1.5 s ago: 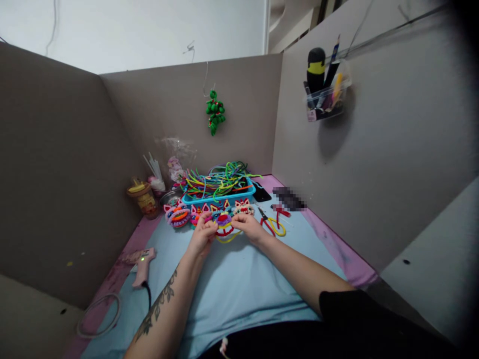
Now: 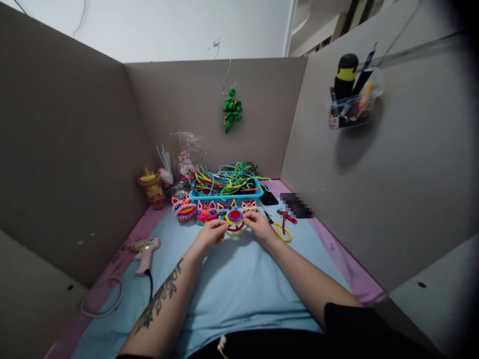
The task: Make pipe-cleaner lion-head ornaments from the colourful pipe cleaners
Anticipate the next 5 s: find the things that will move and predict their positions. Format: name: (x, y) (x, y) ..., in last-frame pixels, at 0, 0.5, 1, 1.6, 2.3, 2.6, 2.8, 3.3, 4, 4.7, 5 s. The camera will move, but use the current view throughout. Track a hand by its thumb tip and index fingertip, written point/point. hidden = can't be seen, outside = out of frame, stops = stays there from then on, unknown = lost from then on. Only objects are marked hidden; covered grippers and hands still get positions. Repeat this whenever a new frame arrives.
red, purple and yellow pipe-cleaner coil: (234, 218) (235, 219) (235, 219) (236, 217) (234, 235) (234, 235) (236, 223) (230, 226) (227, 219) stops
left hand: (230, 225)/(230, 228) (231, 227)/(232, 228) (230, 226)/(231, 228) (228, 221)/(224, 219) (239, 249)/(239, 218) (238, 249)/(238, 220) (236, 238)/(235, 215) (235, 234)/(236, 218) (233, 223)/(225, 213) (228, 222)/(227, 218) (227, 221)/(226, 216)
right hand: (242, 220)/(243, 221) (242, 220)/(243, 221) (242, 220)/(243, 221) (244, 218)/(246, 222) (243, 229)/(245, 231) (241, 230)/(244, 232) (244, 221)/(246, 225) (238, 227)/(237, 230) (237, 223)/(237, 227) (238, 225)/(237, 228) (239, 229)/(238, 231)

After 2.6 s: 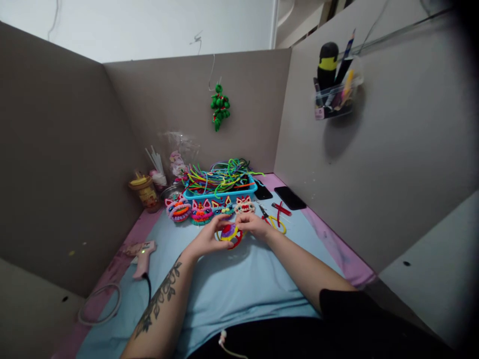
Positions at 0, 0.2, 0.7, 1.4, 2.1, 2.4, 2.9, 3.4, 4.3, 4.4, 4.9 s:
red, purple and yellow pipe-cleaner coil: (228, 232) (230, 221) (224, 224) (221, 217) (221, 222) (221, 220) (225, 219) (214, 210) (222, 216) (223, 216) (224, 220)
left hand: (233, 246)/(231, 218) (230, 235)/(228, 213) (230, 231)/(230, 216) (227, 221)/(219, 212) (222, 220)/(221, 216) (221, 219)/(220, 215) (227, 224)/(227, 218) (212, 215)/(211, 209) (220, 218)/(220, 214) (220, 218)/(221, 214) (220, 219)/(226, 214)
right hand: (236, 227)/(238, 228) (238, 218)/(239, 221) (232, 224)/(231, 227) (231, 220)/(232, 224) (233, 222)/(232, 225) (234, 226)/(233, 228) (238, 221)/(237, 220) (239, 215)/(241, 216) (237, 212)/(241, 214) (235, 215)/(239, 215) (231, 221)/(234, 221)

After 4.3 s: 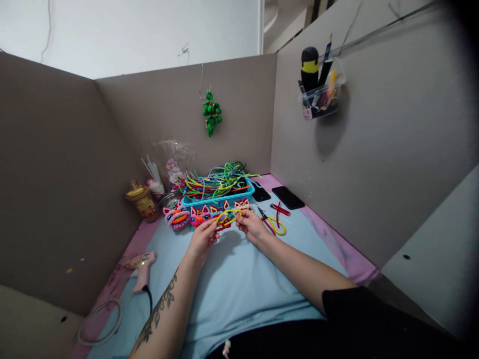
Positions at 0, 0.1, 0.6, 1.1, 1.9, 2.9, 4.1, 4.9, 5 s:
left hand: (218, 223)/(219, 219) (219, 223)/(219, 219) (219, 225)/(225, 219) (220, 227)/(222, 217) (219, 224)/(222, 219) (222, 226)/(221, 217) (226, 229)/(224, 218) stops
right hand: (235, 217)/(240, 218) (234, 220)/(238, 219) (230, 226)/(233, 226) (234, 222)/(233, 221) (232, 225)/(229, 226) (231, 223)/(231, 224) (233, 226)/(229, 226) stops

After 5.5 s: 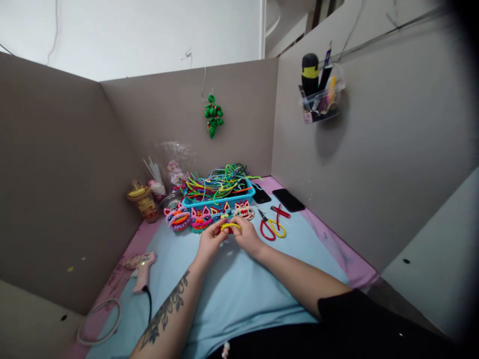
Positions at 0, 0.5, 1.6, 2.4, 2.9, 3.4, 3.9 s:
red, purple and yellow pipe-cleaner coil: (228, 227) (229, 226) (221, 229) (219, 222) (220, 222) (221, 222) (225, 221)
left hand: (229, 230)/(226, 219) (226, 230)/(224, 219) (219, 225)/(216, 221) (224, 228)/(224, 224) (220, 225)/(225, 221) (221, 224)/(226, 218) (222, 228)/(215, 213)
right hand: (233, 227)/(230, 227) (234, 224)/(230, 223) (222, 242)/(219, 234) (229, 225)/(227, 228) (229, 225)/(228, 228) (228, 224)/(228, 222) (231, 223)/(233, 221)

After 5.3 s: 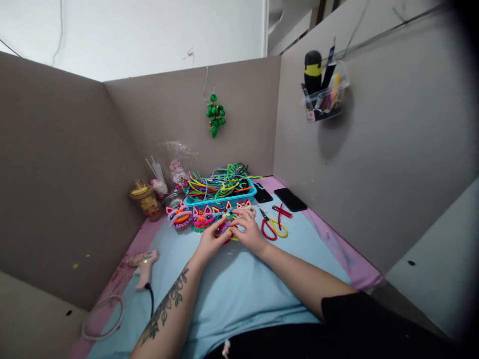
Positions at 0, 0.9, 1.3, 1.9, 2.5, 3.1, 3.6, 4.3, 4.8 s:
red, purple and yellow pipe-cleaner coil: (226, 229) (225, 230) (226, 231) (220, 226) (215, 223) (225, 226) (227, 231) (225, 222) (225, 226)
left hand: (230, 233)/(227, 218) (222, 229)/(222, 220) (223, 229)/(223, 221) (218, 225)/(216, 217) (212, 221)/(209, 216) (221, 230)/(217, 225) (224, 237)/(221, 230) (222, 225)/(217, 218) (224, 228)/(224, 220)
right hand: (231, 227)/(230, 227) (230, 226)/(230, 226) (229, 226)/(231, 231) (232, 228)/(233, 230) (244, 217)/(244, 207) (230, 226)/(231, 227) (230, 232)/(232, 235) (232, 225)/(234, 226) (233, 223)/(234, 224)

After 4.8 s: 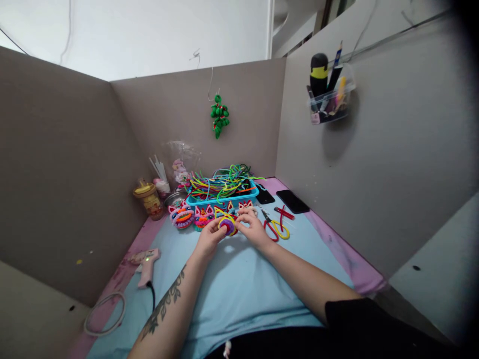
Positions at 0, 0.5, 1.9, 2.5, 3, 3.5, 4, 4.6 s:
red, purple and yellow pipe-cleaner coil: (227, 226) (230, 231) (228, 229) (232, 217) (228, 216) (227, 218) (229, 218) (215, 227)
left hand: (226, 228)/(226, 220) (228, 230)/(230, 222) (235, 238)/(231, 221) (232, 229)/(227, 217) (228, 225)/(220, 222) (226, 228)/(216, 224) (227, 226)/(217, 221) (217, 234)/(208, 231)
right hand: (235, 224)/(236, 224) (234, 226)/(235, 227) (231, 228)/(232, 231) (239, 218)/(240, 220) (235, 222)/(237, 225) (235, 226)/(236, 228) (245, 223)/(243, 213) (246, 220)/(241, 220)

